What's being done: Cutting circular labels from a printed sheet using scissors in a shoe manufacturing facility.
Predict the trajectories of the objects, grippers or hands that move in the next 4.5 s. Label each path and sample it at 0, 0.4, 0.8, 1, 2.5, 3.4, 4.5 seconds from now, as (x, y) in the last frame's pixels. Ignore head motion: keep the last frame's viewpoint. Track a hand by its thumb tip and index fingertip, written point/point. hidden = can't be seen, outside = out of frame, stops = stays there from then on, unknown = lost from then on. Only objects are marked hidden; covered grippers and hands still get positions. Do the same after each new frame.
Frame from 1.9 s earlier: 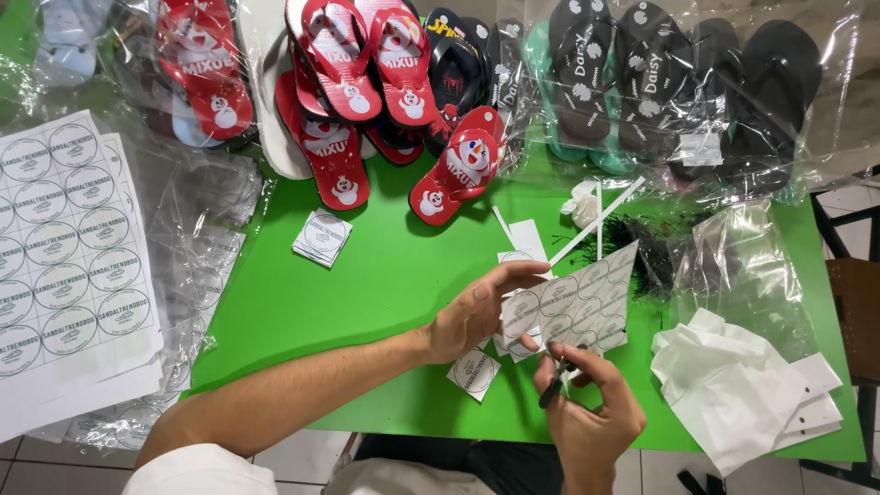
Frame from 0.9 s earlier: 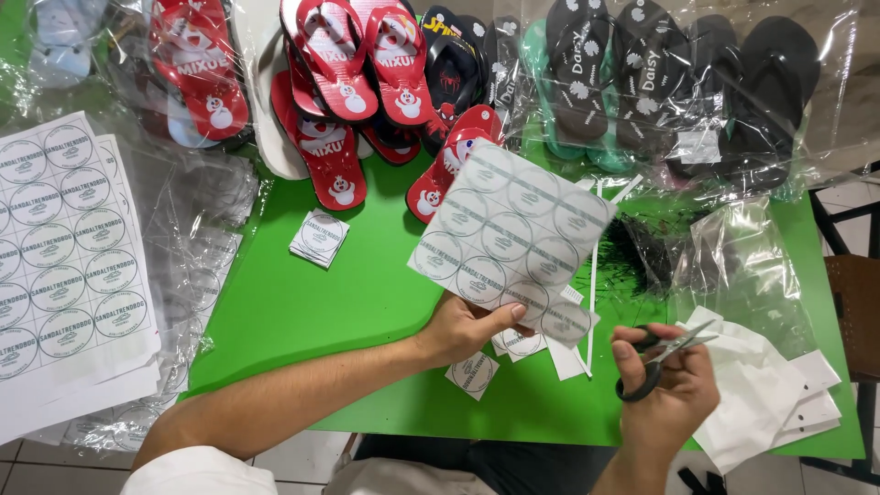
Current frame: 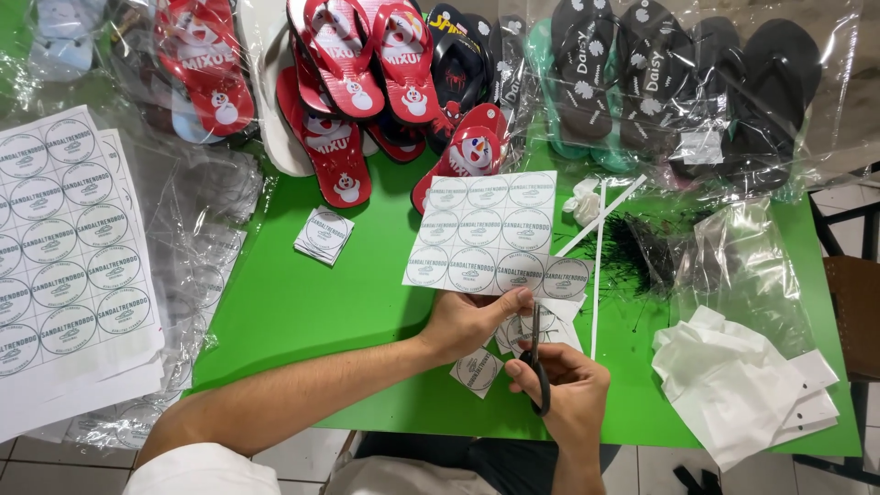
left hand: (527, 297)/(528, 300) (527, 293)/(526, 299) (529, 297)/(524, 304) (529, 297)/(526, 297) (519, 290)/(515, 287) (515, 285)/(518, 310) (518, 292)/(521, 315)
right hand: (507, 367)/(518, 347) (503, 361)/(523, 349) (500, 352)/(518, 343) (501, 351)/(521, 346) (504, 350)/(519, 348) stops

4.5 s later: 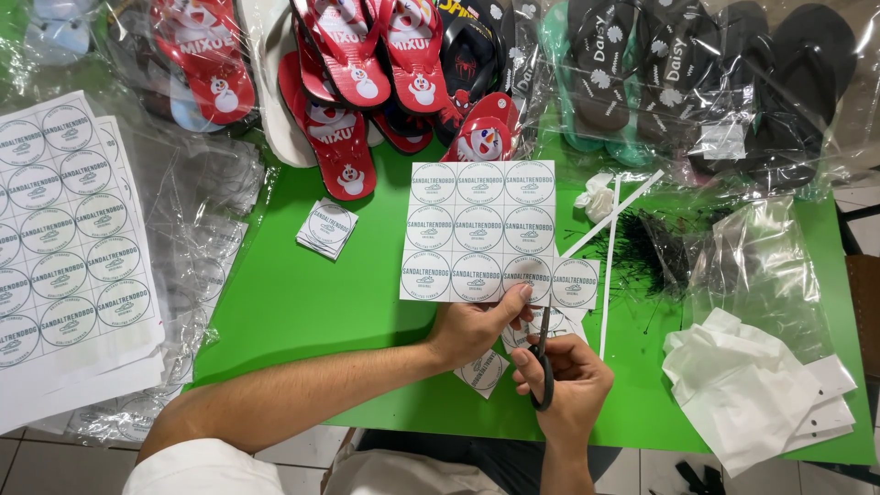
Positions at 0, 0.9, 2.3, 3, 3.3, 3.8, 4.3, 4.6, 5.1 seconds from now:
single square-cut label: (573, 283) (575, 287) (576, 292) (577, 293) (576, 294) (578, 296) stops
left hand: (527, 292)/(529, 316) (527, 296)/(530, 316) (530, 302)/(530, 328) stops

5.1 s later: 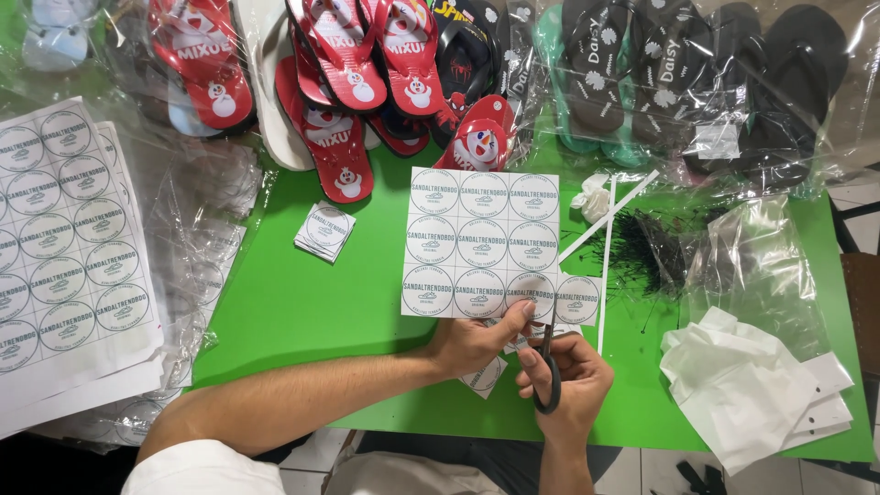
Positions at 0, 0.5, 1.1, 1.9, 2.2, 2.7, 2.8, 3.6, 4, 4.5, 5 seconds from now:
left hand: (530, 308)/(528, 334) (531, 308)/(529, 333) (532, 310)/(533, 329) (533, 310)/(532, 328) (532, 310)/(528, 330) (532, 312)/(533, 329) (533, 314)/(538, 324) (534, 319)/(542, 317) (533, 319)/(546, 316) (531, 319)/(535, 332) (535, 323)/(534, 343)

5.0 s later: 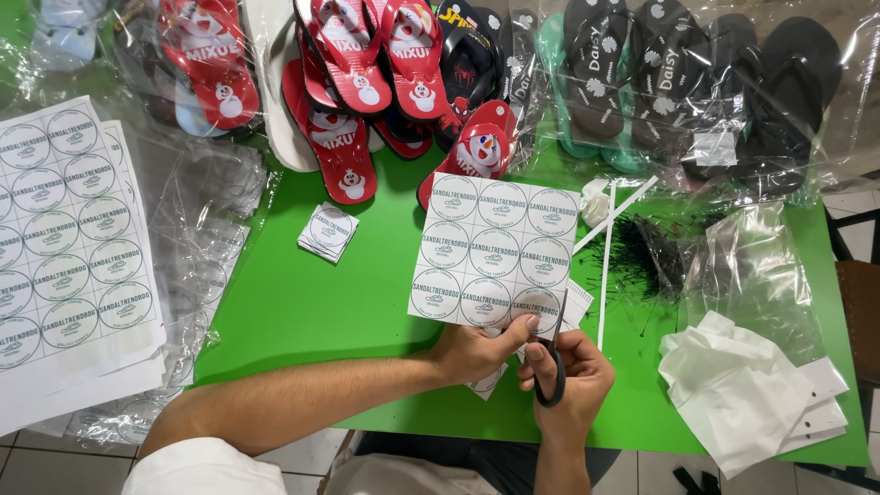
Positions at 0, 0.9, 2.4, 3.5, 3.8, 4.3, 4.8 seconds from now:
printed label sheet: (495, 252) (503, 252) (546, 250) (517, 237) stops
black-handled scissors: (551, 348) (557, 349) (613, 344) (545, 377) (541, 367) stops
left hand: (538, 324)/(536, 343) (533, 321)/(525, 343) (533, 306)/(526, 334) stops
right hand: (532, 346)/(548, 356) (539, 346)/(552, 351) (582, 331)/(613, 332) (516, 381)/(537, 375) (511, 370)/(529, 362) (513, 372)/(533, 368) (513, 365)/(530, 360)

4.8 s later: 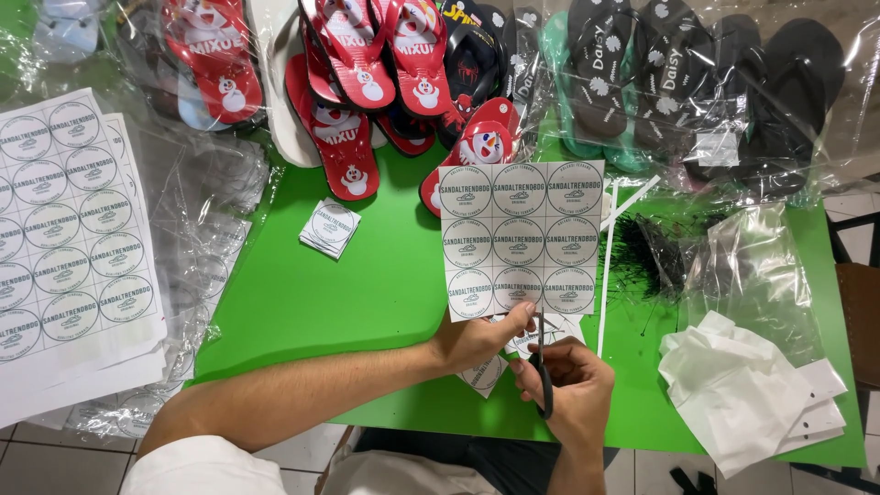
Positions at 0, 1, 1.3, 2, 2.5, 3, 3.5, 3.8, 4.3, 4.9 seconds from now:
printed label sheet: (520, 239) (516, 241) (519, 245) (519, 248) (521, 249) (522, 251) (526, 254) stops
left hand: (533, 304)/(530, 332) (532, 306)/(522, 337) (536, 309)/(524, 333) (537, 312)/(523, 335) (536, 314)/(535, 324) (537, 315)/(533, 328) stops

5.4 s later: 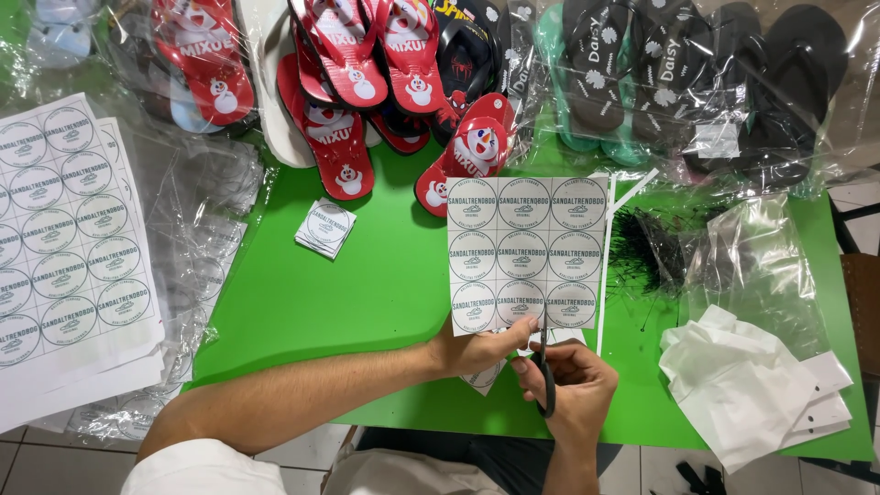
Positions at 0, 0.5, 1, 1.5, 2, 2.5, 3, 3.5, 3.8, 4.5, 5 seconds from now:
left hand: (536, 319)/(524, 335) (535, 318)/(534, 328) (536, 320)/(539, 318) (536, 323)/(535, 328) (536, 324)/(539, 322) (537, 324)/(542, 318) (537, 325)/(529, 331) (538, 325)/(515, 338) (537, 327)/(533, 340) (538, 327)/(542, 338) (541, 329)/(545, 328)

